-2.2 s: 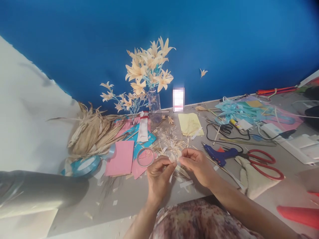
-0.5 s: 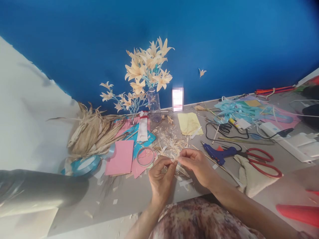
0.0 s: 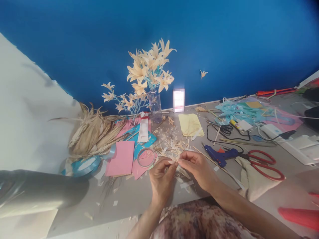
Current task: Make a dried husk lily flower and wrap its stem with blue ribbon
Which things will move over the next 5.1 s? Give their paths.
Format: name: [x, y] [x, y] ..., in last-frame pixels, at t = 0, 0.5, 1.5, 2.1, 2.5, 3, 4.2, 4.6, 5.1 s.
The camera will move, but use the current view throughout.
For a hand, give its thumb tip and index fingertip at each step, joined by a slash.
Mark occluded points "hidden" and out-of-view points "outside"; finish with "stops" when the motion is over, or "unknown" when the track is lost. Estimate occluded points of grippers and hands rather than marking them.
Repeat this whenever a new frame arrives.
small dried husk lily flower: [175, 160] [175, 162] [181, 161] [186, 163] [186, 165] [190, 165] [187, 169] [188, 170] [189, 166]
left hand: [176, 163]/[175, 168] [175, 163]/[176, 168] [180, 163]/[182, 170] [185, 164]/[186, 169] [186, 165]/[188, 173] [187, 165]/[191, 171] [183, 170]/[181, 176] [186, 171]/[185, 177] [191, 170]/[188, 172]
right hand: [178, 160]/[181, 166] [177, 164]/[180, 165] [182, 163]/[184, 165] [191, 161]/[191, 164] [188, 164]/[189, 165] [192, 163]/[191, 164] [190, 159]/[186, 160] [188, 164]/[189, 167] [191, 162]/[191, 165]

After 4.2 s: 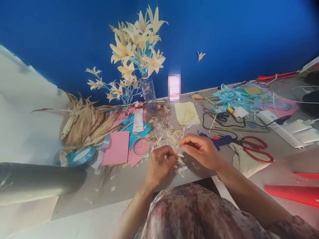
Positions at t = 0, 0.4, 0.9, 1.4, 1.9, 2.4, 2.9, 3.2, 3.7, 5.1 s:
small dried husk lily flower: [179, 156] [180, 157] [182, 153] [176, 150] [168, 151] [166, 156] [160, 152] [160, 139] [154, 136] [166, 139]
left hand: [175, 157]/[174, 163] [178, 158]/[178, 164] [183, 157]/[180, 159] [176, 153]/[178, 155] [170, 151]/[170, 157] [169, 158]/[168, 159] [160, 156]/[160, 159] [160, 141]/[160, 143] [155, 138]/[154, 141] [170, 140]/[166, 142]
right hand: [182, 147]/[179, 148] [180, 151]/[181, 154] [183, 149]/[184, 152] [184, 148]/[185, 153] [182, 152]/[183, 157] [188, 162]/[189, 167] [196, 157]/[197, 162] [191, 139]/[190, 144] [181, 136]/[180, 137] [177, 137]/[173, 138]

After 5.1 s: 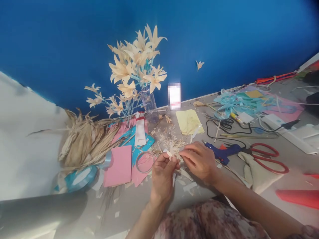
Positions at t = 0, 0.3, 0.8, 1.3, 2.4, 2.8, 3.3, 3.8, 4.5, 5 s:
small dried husk lily flower: [173, 155] [177, 166] [186, 172] [181, 161] [179, 154] [182, 145] [186, 140] stops
blue hot glue gun: [220, 153] [220, 153] [220, 153] [220, 153] [218, 151] [218, 152] [229, 161] [225, 159] [229, 159] [220, 149]
left hand: [178, 158]/[173, 159] [179, 165]/[177, 168] [184, 171]/[185, 173] [184, 163]/[180, 167] [184, 156]/[178, 158] [187, 148]/[181, 152] [193, 143]/[185, 145] [192, 143]/[185, 146] stops
right hand: [184, 153]/[180, 154] [187, 154]/[185, 162] [191, 168]/[192, 170] [193, 161]/[194, 165] [221, 153]/[211, 147] [228, 150]/[218, 148] [229, 162]/[221, 154] [224, 161]/[220, 161] [223, 163]/[221, 160] unknown

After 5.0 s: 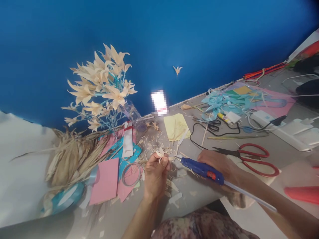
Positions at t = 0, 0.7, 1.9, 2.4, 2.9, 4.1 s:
small dried husk lily flower: [161, 155] [158, 156] [157, 172] [157, 177] [160, 180] [156, 184]
blue hot glue gun: [203, 156] [200, 144] [194, 152] stops
left hand: [167, 157]/[162, 159] [163, 158]/[159, 162] [162, 177]/[161, 176] [160, 180]/[157, 179] [160, 181]/[158, 182] [157, 183]/[156, 184]

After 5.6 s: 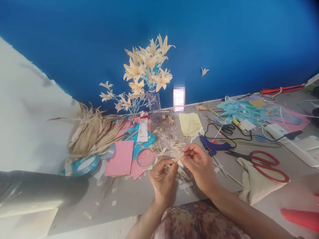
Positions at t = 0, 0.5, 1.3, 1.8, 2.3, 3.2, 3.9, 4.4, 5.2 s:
left hand: [177, 162]/[176, 164] [175, 161]/[174, 164] [177, 161]/[178, 165] [176, 162]/[179, 164] [176, 163]/[180, 167] [175, 160]/[176, 164] [180, 163]/[180, 163] [183, 162]/[182, 161] [181, 162]/[181, 166]
right hand: [180, 157]/[183, 152] [180, 159]/[180, 150] [184, 160]/[181, 152] [185, 161]/[183, 153] [185, 159]/[184, 155] [187, 153]/[185, 152] [186, 159]/[184, 155] stops

